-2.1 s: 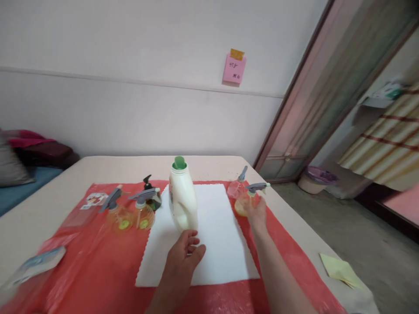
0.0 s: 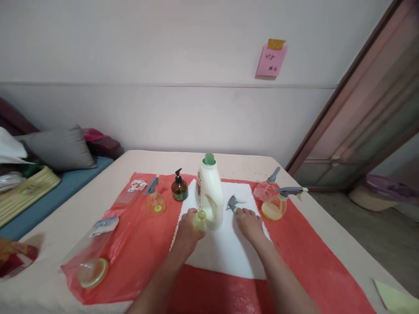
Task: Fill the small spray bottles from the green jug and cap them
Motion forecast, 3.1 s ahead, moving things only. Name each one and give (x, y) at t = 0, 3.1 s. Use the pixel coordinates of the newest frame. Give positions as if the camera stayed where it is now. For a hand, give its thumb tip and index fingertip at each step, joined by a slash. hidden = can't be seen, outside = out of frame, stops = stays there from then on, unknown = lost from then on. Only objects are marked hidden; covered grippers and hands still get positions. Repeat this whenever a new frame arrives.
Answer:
pale green jug: (210, 192) (245, 228)
left hand: (201, 232)/(197, 214) (221, 221)/(239, 222)
right hand: (233, 206)/(237, 205) (267, 229)/(275, 227)

